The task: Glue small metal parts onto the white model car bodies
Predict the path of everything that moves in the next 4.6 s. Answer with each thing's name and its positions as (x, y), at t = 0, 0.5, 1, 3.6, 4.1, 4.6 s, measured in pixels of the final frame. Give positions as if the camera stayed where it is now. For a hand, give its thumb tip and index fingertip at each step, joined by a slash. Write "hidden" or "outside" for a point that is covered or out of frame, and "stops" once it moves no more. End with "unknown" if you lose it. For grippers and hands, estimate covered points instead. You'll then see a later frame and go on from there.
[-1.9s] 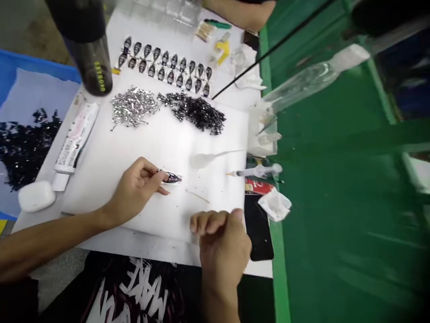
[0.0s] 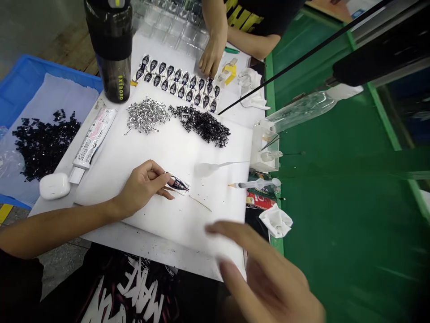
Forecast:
white model car body: (177, 184) (180, 184) (184, 185) hidden (145, 56) (145, 56)
white model car body: (139, 74) (139, 74) (139, 74) hidden (180, 47) (178, 205)
left hand: (174, 174)/(164, 179) (177, 167)/(172, 171) (180, 172)/(186, 164) unknown
right hand: (209, 249)/(208, 224) (183, 191)/(182, 179) (188, 193)/(195, 176) unknown

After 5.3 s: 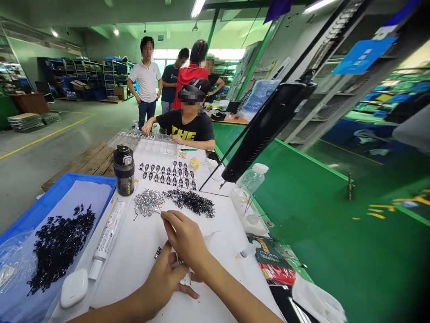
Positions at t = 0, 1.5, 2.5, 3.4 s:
translucent needle-tip glue bottle: (208, 240) (208, 240) hidden (228, 313)
small silver metal part: (159, 213) (183, 259) hidden hidden
left hand: (193, 262)/(186, 243) (189, 259)/(185, 259) (203, 283)/(182, 251) (203, 291)/(185, 253)
right hand: (168, 219)/(161, 216) (190, 259)/(191, 265) unknown

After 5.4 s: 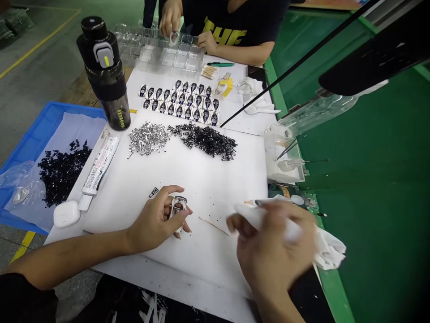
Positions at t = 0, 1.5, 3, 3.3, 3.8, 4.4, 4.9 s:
white model car body: (178, 211) (179, 213) (181, 213) (182, 218) (185, 213) (189, 227) (189, 226)
translucent needle-tip glue bottle: (269, 221) (207, 196) stops
clear syringe with orange tip: (275, 201) (275, 201) (275, 201) (275, 201) (275, 201) (334, 248) (254, 244)
left hand: (190, 212)/(184, 193) (188, 218)/(190, 193) (190, 218)/(196, 205) (192, 216)/(200, 206) (184, 201)/(194, 189) (190, 215)/(202, 207) (187, 215)/(202, 204)

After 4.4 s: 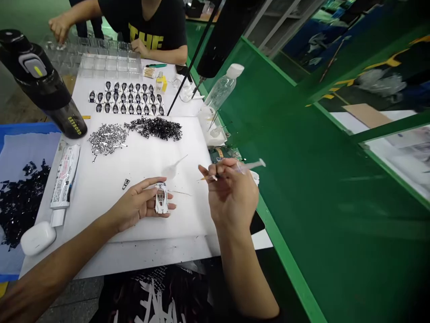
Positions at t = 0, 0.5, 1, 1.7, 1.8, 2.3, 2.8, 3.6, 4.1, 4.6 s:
clear syringe with orange tip: (236, 170) (197, 186) (191, 188) (191, 190) (191, 190) (191, 193) (220, 179) (191, 187) stops
right hand: (229, 163)/(226, 163) (217, 166)/(192, 185) (211, 171)/(188, 189) (209, 171)/(190, 190) (209, 171)/(191, 190) (207, 174)/(186, 194) (247, 163)/(221, 175) (204, 168)/(190, 189) stops

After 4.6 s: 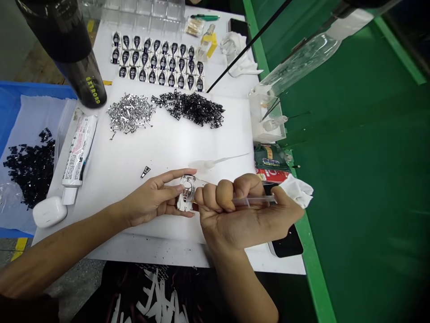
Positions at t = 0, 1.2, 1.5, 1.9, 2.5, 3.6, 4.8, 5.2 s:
white model car body: (186, 194) (184, 195) (184, 197) (184, 196) (186, 191) (183, 185) (199, 196) (203, 193)
clear syringe with orange tip: (245, 201) (285, 168) stops
small black part: hidden hidden hidden (175, 108) (246, 191) (184, 186) hidden hidden
left hand: (188, 186)/(198, 171) (185, 185)/(193, 174) (188, 184)/(194, 174) (187, 185)/(193, 174) (186, 181)/(191, 169) (186, 181)/(190, 164) (194, 202)/(189, 208) (194, 202)/(199, 207)
right hand: (280, 180)/(241, 202) outside/(368, 42) (182, 105)/(178, 108) (172, 107)/(174, 108) (237, 203)/(244, 196) (188, 202)/(183, 192) (210, 197)/(207, 190) (213, 198)/(220, 180)

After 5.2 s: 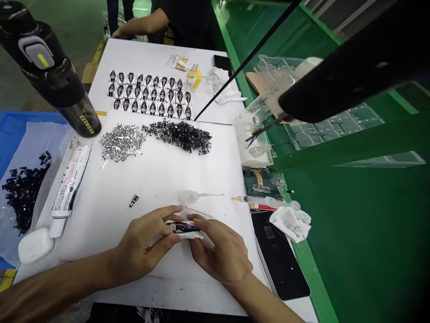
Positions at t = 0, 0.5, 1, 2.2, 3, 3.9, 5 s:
white model car body: (184, 229) (182, 233) (176, 231) (174, 234) (174, 237) (169, 235) (177, 233)
left hand: (175, 238)/(179, 245) (177, 239)/(175, 244) (175, 238)/(171, 236) (177, 242)/(163, 248) (175, 241)/(157, 251) (172, 238)/(159, 248) (176, 244)/(169, 254)
right hand: (195, 232)/(196, 218) (192, 232)/(199, 211) (185, 230)/(183, 211) (185, 229)/(180, 221) (183, 231)/(178, 220) (184, 228)/(175, 219) (187, 232)/(179, 231)

